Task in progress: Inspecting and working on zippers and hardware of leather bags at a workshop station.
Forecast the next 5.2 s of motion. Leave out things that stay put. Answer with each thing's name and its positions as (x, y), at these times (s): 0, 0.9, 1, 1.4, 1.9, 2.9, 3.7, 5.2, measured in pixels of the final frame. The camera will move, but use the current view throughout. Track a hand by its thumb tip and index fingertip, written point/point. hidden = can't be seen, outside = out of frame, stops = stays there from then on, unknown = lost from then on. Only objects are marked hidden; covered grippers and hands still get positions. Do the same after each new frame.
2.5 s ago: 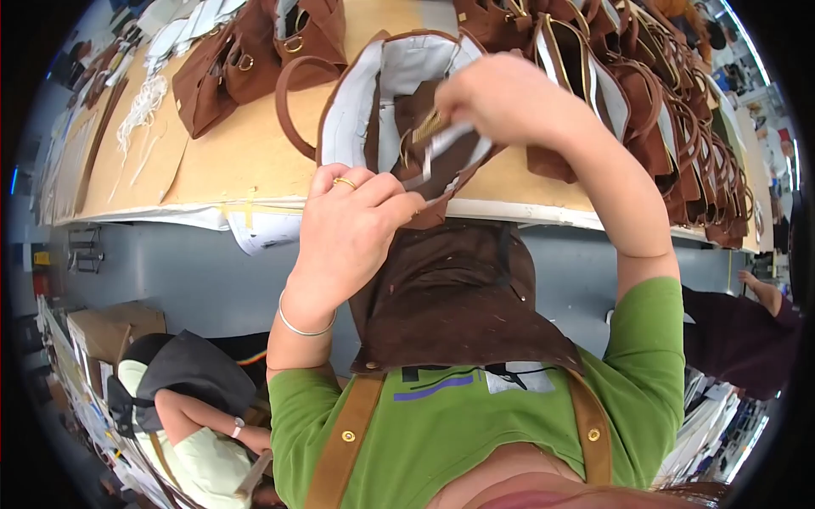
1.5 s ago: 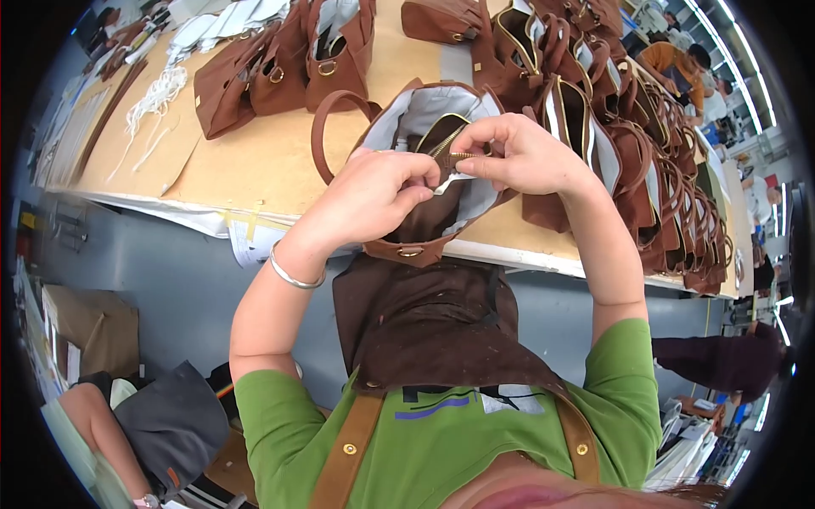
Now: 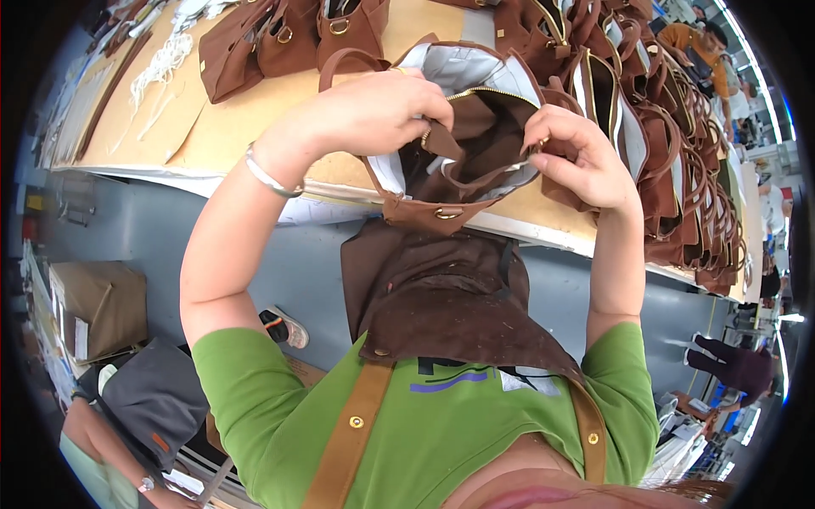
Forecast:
brown leather handbag with light lining and zippered divider: (458, 137) (442, 136) (440, 137) (436, 135) (439, 130) (442, 137) (444, 137) (440, 146)
left hand: (414, 130)/(441, 128) (405, 132)/(403, 134) (402, 131)/(402, 132) (397, 128)/(405, 132) (378, 136)/(392, 116) (480, 94)/(477, 77) (480, 94)/(474, 105) (482, 124)/(476, 115)
right hand: (537, 164)/(527, 150) (511, 143)/(503, 141) (507, 142)/(500, 140) (494, 133)/(485, 134) (486, 134)/(482, 135) (494, 111)/(496, 101) (489, 111)/(499, 92) (492, 117)/(483, 99)

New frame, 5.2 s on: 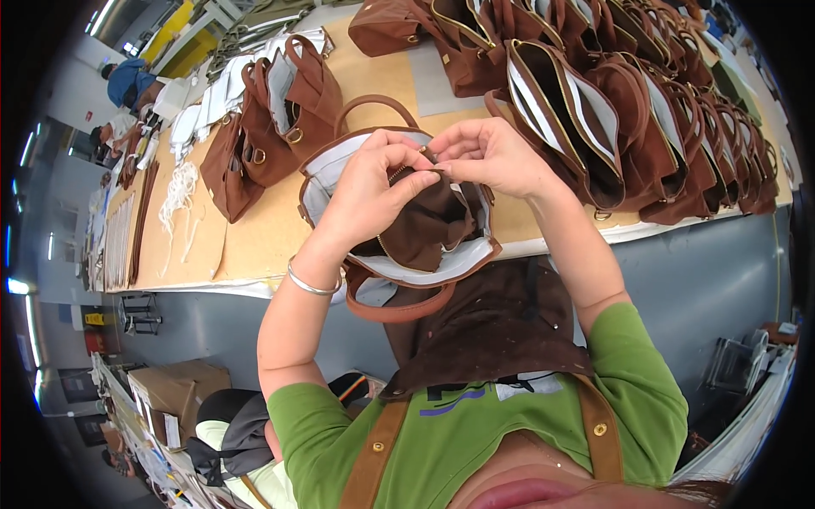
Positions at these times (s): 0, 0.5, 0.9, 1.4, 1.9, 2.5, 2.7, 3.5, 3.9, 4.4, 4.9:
left hand: (431, 178)/(425, 171) (432, 184)/(424, 179) (429, 177)/(415, 175) (429, 178)/(417, 172) (425, 176)/(418, 174) (422, 167)/(409, 171) (421, 169)/(407, 173) (424, 169)/(410, 174) (429, 178)/(413, 159) (428, 186)/(420, 178) (422, 192)/(417, 175)
right hand: (439, 167)/(430, 150) (442, 176)/(440, 169) (441, 172)/(440, 168) (439, 168)/(434, 161) (435, 162)/(431, 157) (438, 166)/(427, 162) (438, 166)/(427, 162) (438, 167)/(429, 161) (444, 170)/(437, 165) (454, 166)/(449, 160) (458, 155)/(456, 154)

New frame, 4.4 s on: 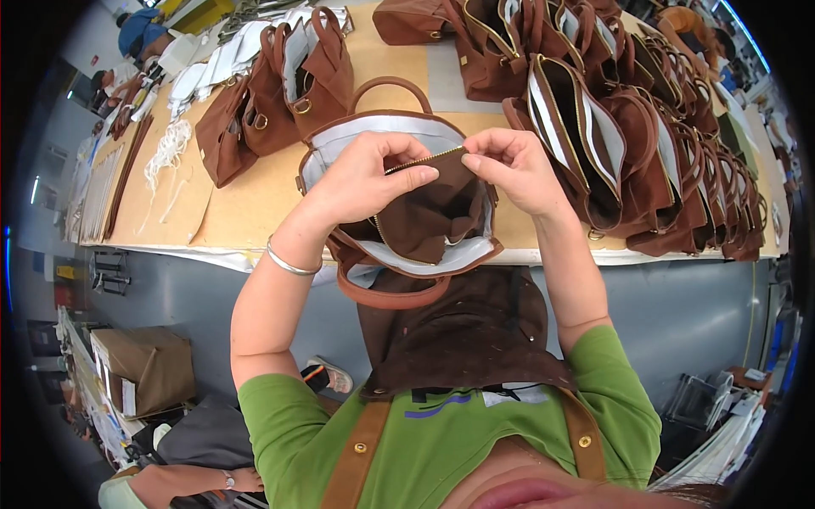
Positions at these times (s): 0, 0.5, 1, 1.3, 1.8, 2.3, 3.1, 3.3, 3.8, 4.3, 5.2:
brown leather handbag with light lining and zippered divider: (402, 199) (403, 199) (403, 200) (402, 200) (403, 200) (402, 201) (402, 201) (401, 200) (401, 203) (417, 176) (431, 184)
left hand: (435, 178)/(426, 169) (428, 184)/(424, 166) (412, 183)/(421, 171) (430, 179)/(425, 179) (430, 176)/(423, 179) (430, 181)/(423, 181) (435, 185)/(430, 180) (442, 184)/(433, 182) (408, 327)/(426, 282) (312, 169)/(313, 139) (409, 204)/(403, 190)
right hand: (463, 163)/(458, 156) (469, 153)/(466, 153) (482, 154)/(482, 153) (479, 156)/(481, 155) (471, 159)/(468, 157) (455, 172)/(454, 168) (460, 168)/(446, 155) (459, 179)/(453, 156) (419, 89)/(424, 76) (496, 195)/(492, 173) (424, 171)/(436, 169)

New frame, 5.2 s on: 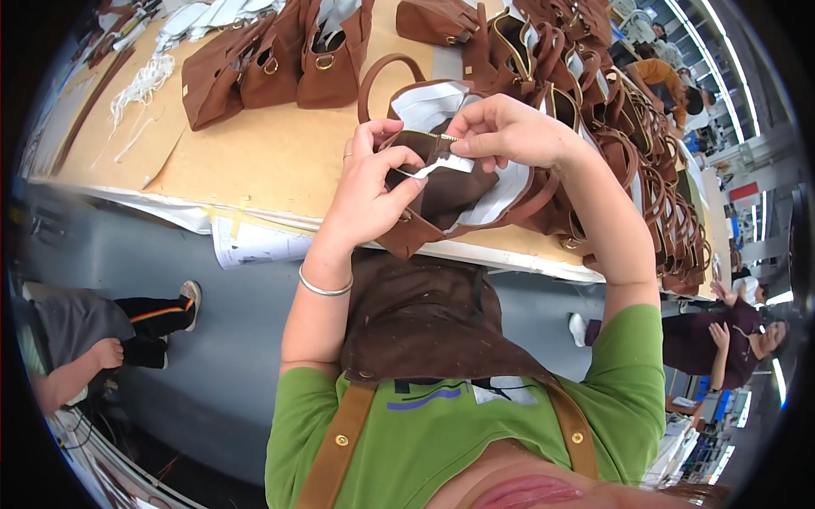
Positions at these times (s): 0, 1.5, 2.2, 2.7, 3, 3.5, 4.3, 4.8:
brown leather handbag with light lining and zippered divider: (448, 168) (423, 164) (420, 163) (419, 161) (416, 160) (427, 156) (426, 150) (424, 150)
left hand: (418, 183)/(416, 168) (426, 197)/(417, 193) (427, 193)/(418, 188) (428, 191)/(417, 189) (427, 186)/(417, 184) (443, 198)/(432, 189) (437, 187)/(426, 188) (437, 188)/(427, 180)
right hand: (451, 154)/(458, 155) (465, 173)/(444, 172) (476, 173)/(447, 178) (469, 176)/(444, 180) (472, 178)/(447, 181) (459, 179)/(452, 176) stops

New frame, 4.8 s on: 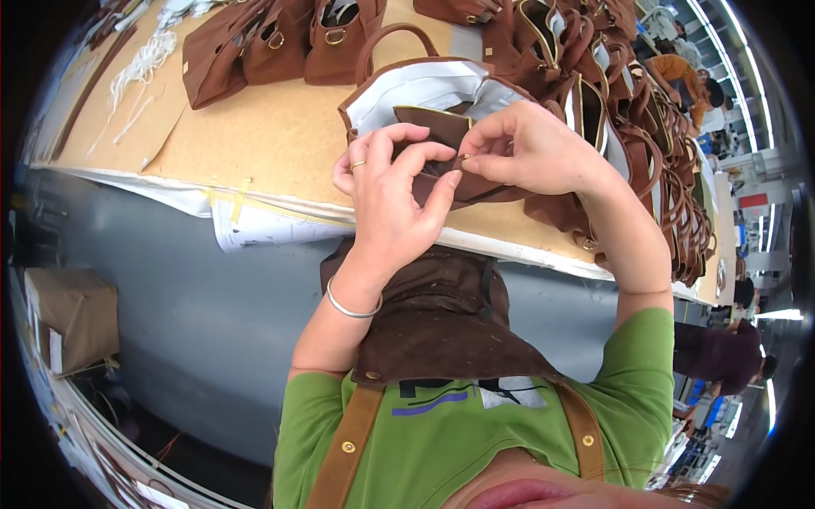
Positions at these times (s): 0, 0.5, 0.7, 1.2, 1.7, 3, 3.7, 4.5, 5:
brown leather handbag with light lining and zippered divider: (441, 136) (442, 136) (439, 135) (435, 135) (429, 134) (430, 135) (422, 138) (434, 145) (452, 150)
left hand: (453, 179)/(442, 170) (453, 170)/(446, 160) (452, 170)/(443, 164) (452, 168)/(439, 165) (439, 158)/(429, 151) (426, 158)/(419, 151) (436, 179)/(428, 168) (343, 149)/(349, 151) (428, 184)/(453, 165)
right hand: (472, 167)/(474, 161) (469, 153)/(467, 156) (468, 154)/(467, 156) (470, 157)/(463, 153) (465, 151)/(467, 136) (451, 152)/(458, 140) (458, 155)/(455, 142) (468, 170)/(473, 158) (513, 192)/(512, 183)

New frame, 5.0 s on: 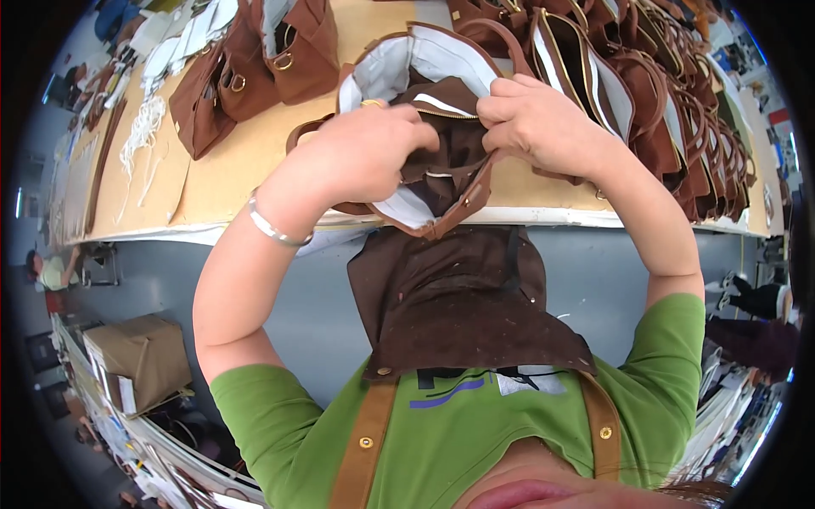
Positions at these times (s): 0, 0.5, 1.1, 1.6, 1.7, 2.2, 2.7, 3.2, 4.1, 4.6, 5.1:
brown leather handbag with light lining and zippered divider: (423, 131) (427, 126) (430, 126) (424, 127) (426, 126) (425, 122) (424, 119) (421, 111) stops
left hand: (405, 173)/(427, 147) (398, 190)/(415, 156) (397, 133)/(405, 132) (384, 175)/(405, 163) (404, 204)/(422, 193) (419, 200)/(427, 188) (418, 201)/(422, 192) (413, 173)/(411, 166) (411, 174)/(407, 166) (411, 173)/(407, 165) (407, 168)/(401, 162)
right hand: (503, 156)/(499, 147) (502, 133)/(490, 129) (451, 164)/(443, 152) (440, 165)/(433, 161) (439, 164)/(434, 159) (445, 175)/(442, 172) (446, 170)/(444, 169) (443, 164)/(442, 160) (451, 164)/(434, 147) (441, 178)/(431, 173) (439, 162)/(440, 162)

